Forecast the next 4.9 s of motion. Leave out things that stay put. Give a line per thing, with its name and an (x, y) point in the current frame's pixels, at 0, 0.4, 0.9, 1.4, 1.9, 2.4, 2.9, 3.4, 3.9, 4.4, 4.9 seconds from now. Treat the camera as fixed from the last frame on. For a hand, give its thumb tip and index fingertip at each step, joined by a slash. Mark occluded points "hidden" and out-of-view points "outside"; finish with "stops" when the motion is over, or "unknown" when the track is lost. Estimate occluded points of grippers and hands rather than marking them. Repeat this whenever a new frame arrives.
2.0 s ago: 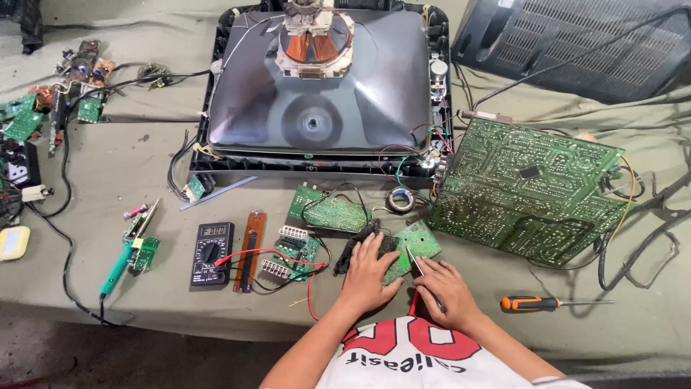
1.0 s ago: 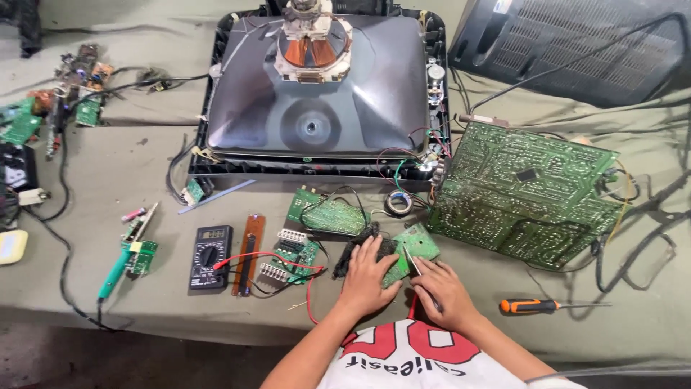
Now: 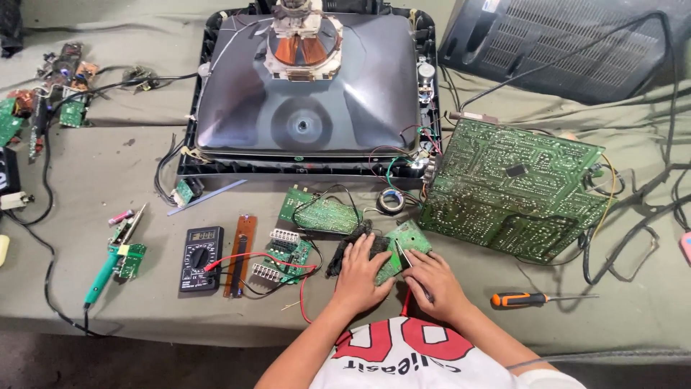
right hand: (409, 281)/(404, 278) (408, 280)/(405, 279) (411, 286)/(410, 285) (415, 288)/(414, 286) (410, 284)/(409, 282) (414, 291)/(411, 287) (415, 293)/(409, 291) (413, 289)/(407, 285) (413, 296)/(406, 293) (414, 287)/(409, 286) (421, 281)/(414, 272)

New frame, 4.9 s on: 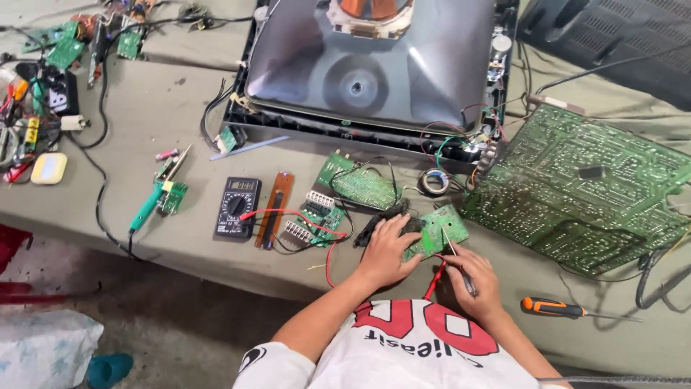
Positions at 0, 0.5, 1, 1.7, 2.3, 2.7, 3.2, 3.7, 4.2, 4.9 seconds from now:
black cloth rag: (384, 224) (380, 228) (398, 226) (390, 224) (389, 233) (388, 229) (389, 230) (390, 230) (372, 216) (292, 63)
left hand: (422, 255)/(420, 237) (398, 238)/(399, 210) (407, 237)/(407, 217) (409, 243)/(406, 219) (385, 229)/(391, 220) (381, 229)/(382, 217) (383, 225)/(385, 217) (385, 227)/(387, 217) (363, 212)/(367, 207) (318, 61)/(300, 41)
right hand: (450, 269)/(444, 258) (431, 289)/(441, 254) (437, 287)/(447, 257) (428, 305)/(435, 262) (426, 297)/(433, 262) (429, 295)/(434, 263) (428, 294)/(434, 265) (430, 291)/(434, 263) (431, 287)/(435, 261) (436, 283)/(436, 261)

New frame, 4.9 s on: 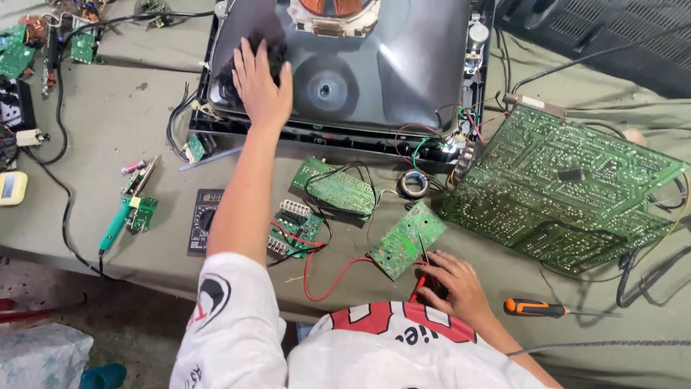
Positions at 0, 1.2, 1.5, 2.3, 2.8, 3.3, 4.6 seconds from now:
black cloth rag: (257, 67) (253, 25) (253, 58) (254, 16) (252, 7) (250, 47) (370, 218)
left hand: (285, 64)/(264, 43) (270, 14)/outside (290, 56)/(273, 30) (272, 7)/outside outside (280, 42)/(266, 16) (390, 197)/(394, 197)
right hand: (421, 290)/(421, 267) (431, 275)/(432, 258) (432, 279)/(432, 261) (459, 293)/(463, 287) (457, 291)/(459, 284) (463, 286)/(461, 279) (392, 209)/(396, 182)

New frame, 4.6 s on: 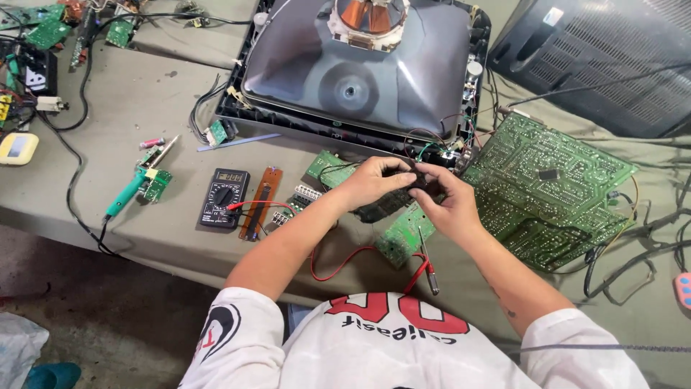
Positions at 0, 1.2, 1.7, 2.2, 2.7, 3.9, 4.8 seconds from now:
black cloth rag: (393, 194) (419, 172) (432, 188) (429, 183) (421, 180) (424, 170) (389, 164)
left hand: (416, 174)/(417, 175) (390, 160)/(393, 160) (415, 184)/(420, 181) (422, 176)/(424, 171) (400, 152)/(409, 146) (389, 146)/(401, 139) (363, 127)/(369, 124)
right hand: (411, 191)/(418, 166) (442, 174)/(445, 165) (417, 191)/(426, 177) (434, 190)/(438, 179) (458, 159)/(459, 151) (466, 138)/(459, 135) (409, 167)/(408, 161)

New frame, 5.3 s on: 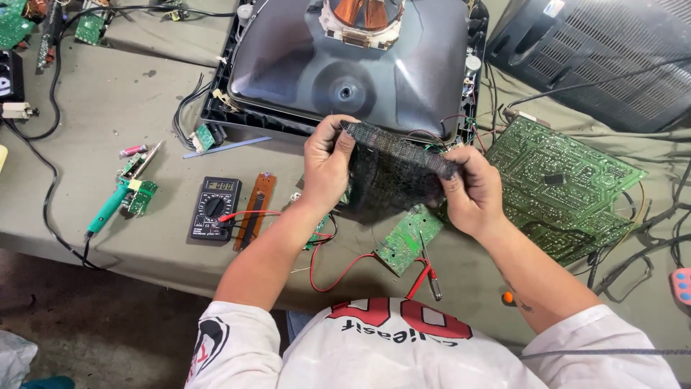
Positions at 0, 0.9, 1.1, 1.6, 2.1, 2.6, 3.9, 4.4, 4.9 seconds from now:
black cloth rag: (393, 171) (416, 174) (422, 167) (517, 158) (453, 105) (406, 68) (423, 24) (428, 34) (419, 55)
left hand: (346, 125)/(358, 124) (370, 133)/(373, 137) (363, 136)/(364, 140) (287, 139)/(289, 142) (129, 233)/(127, 231) (133, 242)/(131, 240) (307, 46)/(283, 25) (307, 46)/(285, 27) (308, 50)/(284, 30)
right hand: (447, 165)/(446, 167) (465, 140)/(459, 140) (474, 135)/(469, 138) (583, 115)/(584, 122) (465, 65)/(456, 52) (398, 95)/(402, 92) (407, 37)/(415, 29) (409, 46)/(421, 23) (396, 75)/(410, 46)

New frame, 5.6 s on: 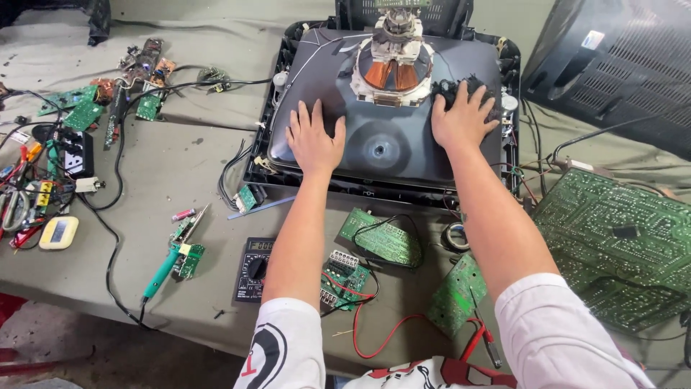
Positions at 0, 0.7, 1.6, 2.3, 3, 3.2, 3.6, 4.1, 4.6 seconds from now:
black cloth rag: (462, 95) (460, 81) (464, 98) (471, 63) (465, 86) (464, 116) (464, 114) (472, 108) (462, 110)
right hand: (441, 95)/(465, 84) (441, 80)/(465, 69) (440, 102)/(461, 83) (458, 61)/(478, 55) (444, 86)/(464, 71) (431, 121)/(454, 98) (437, 114)/(464, 98) (449, 107)/(479, 93) (440, 118)/(457, 97)

